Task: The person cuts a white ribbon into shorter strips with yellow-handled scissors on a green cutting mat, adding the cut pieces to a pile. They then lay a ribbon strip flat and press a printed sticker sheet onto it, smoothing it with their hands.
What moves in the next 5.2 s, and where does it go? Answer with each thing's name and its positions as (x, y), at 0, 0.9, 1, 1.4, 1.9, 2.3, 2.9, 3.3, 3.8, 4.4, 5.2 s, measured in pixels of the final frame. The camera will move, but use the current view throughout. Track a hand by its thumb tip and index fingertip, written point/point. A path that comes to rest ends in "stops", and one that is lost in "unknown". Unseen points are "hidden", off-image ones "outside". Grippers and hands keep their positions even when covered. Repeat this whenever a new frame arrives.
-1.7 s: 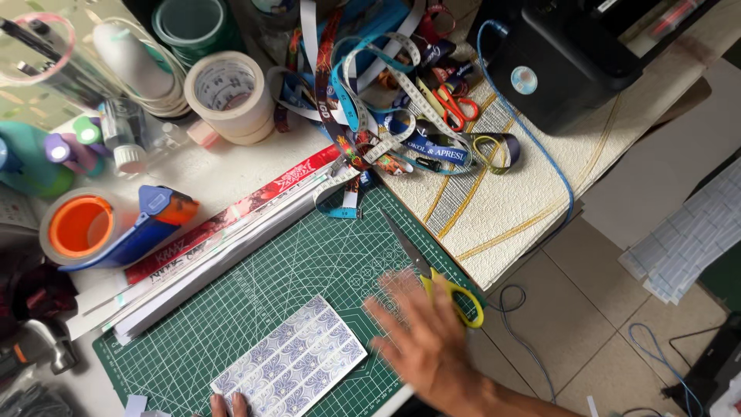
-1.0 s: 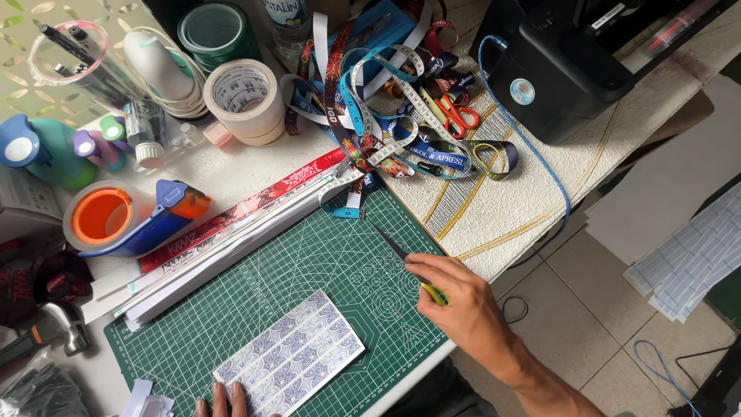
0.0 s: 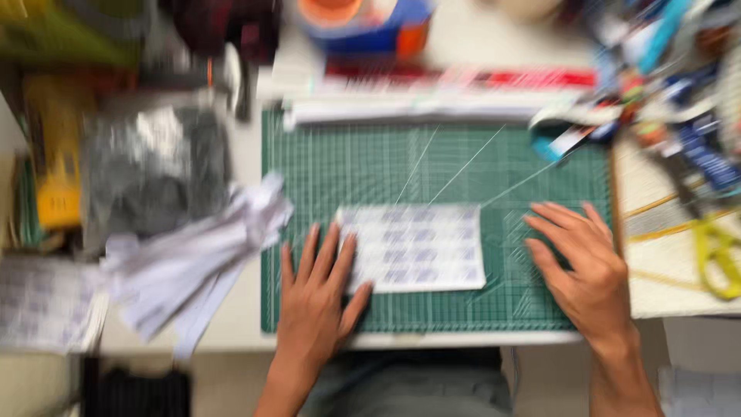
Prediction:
white ribbon strip: hidden hidden hidden (193, 275) (438, 334) (427, 252) (418, 222) (416, 220) (416, 221) (418, 224) (427, 224)
left hand: (365, 286)/(346, 238) (305, 259)/(295, 232) (270, 256)/(252, 233) (200, 256)/(194, 244) (422, 338)/(419, 325) (361, 255)/(361, 252) (354, 221)/(351, 211) (351, 218)/(349, 205) (349, 215)/(348, 207) (347, 234)/(352, 218) (389, 292)/(365, 238)

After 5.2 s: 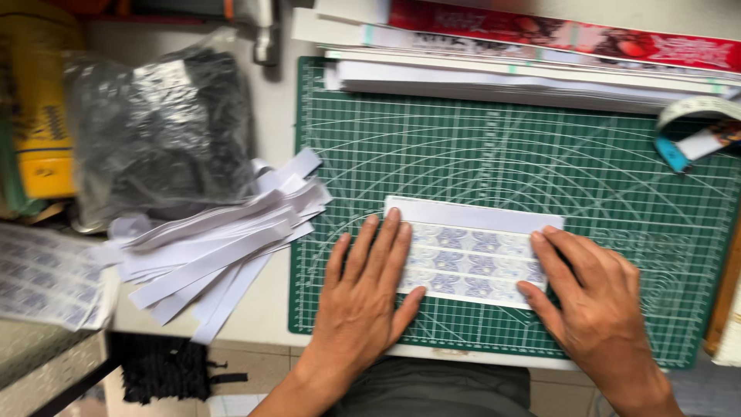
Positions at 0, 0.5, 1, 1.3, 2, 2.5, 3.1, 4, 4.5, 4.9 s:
left hand: (422, 289)/(402, 227) (417, 295)/(398, 235) (411, 305)/(395, 244) (409, 305)/(394, 245) (424, 300)/(401, 237) (413, 303)/(387, 237) (416, 298)/(388, 235) stops
right hand: (521, 294)/(536, 243) (517, 287)/(537, 242) (503, 300)/(526, 256) (503, 302)/(525, 259) (520, 294)/(544, 250) (510, 299)/(535, 253) (515, 297)/(538, 251) (507, 298)/(536, 251) (510, 297)/(539, 251) (515, 295)/(543, 251)

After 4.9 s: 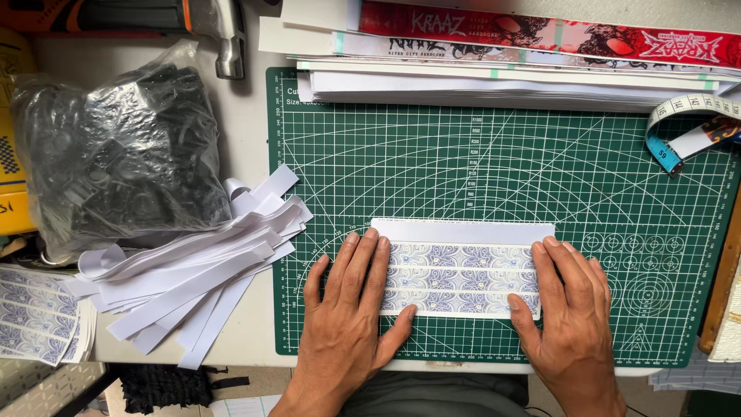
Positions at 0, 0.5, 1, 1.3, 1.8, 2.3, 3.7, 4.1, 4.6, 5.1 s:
white ribbon strip: hidden hidden hidden hidden hidden hidden (223, 291) (160, 283) (471, 395) (460, 340)
curled white ribbon strip: hidden hidden hidden hidden hidden hidden hidden (201, 282) (172, 320) (172, 320)

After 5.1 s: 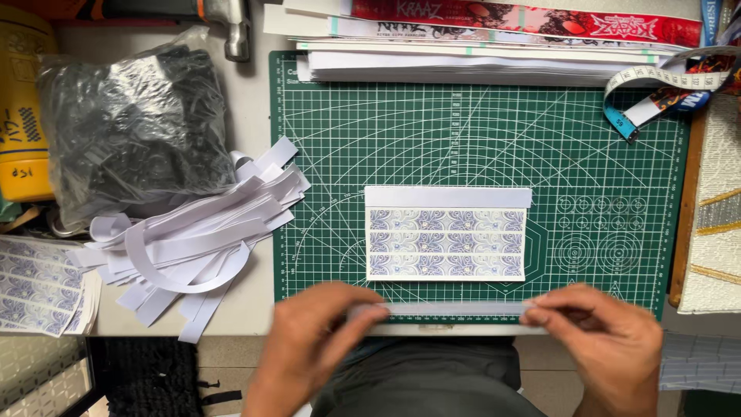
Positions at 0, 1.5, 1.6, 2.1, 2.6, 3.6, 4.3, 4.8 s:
white ribbon strip: (452, 309) (445, 231) (444, 231) (447, 237) (452, 247) (448, 231) (445, 232) (441, 232)
left hand: (381, 312)/(382, 299) (366, 231)/(357, 219) (366, 231)/(357, 219) (360, 235)/(353, 215) (358, 260)/(355, 244) (363, 237)/(358, 233) stops
right hand: (534, 309)/(536, 294) (530, 231)/(567, 215) (530, 232)/(567, 215) (534, 240)/(547, 221) (549, 254)/(552, 243) (534, 235)/(541, 230) (530, 234)/(539, 233) (526, 236)/(535, 235)

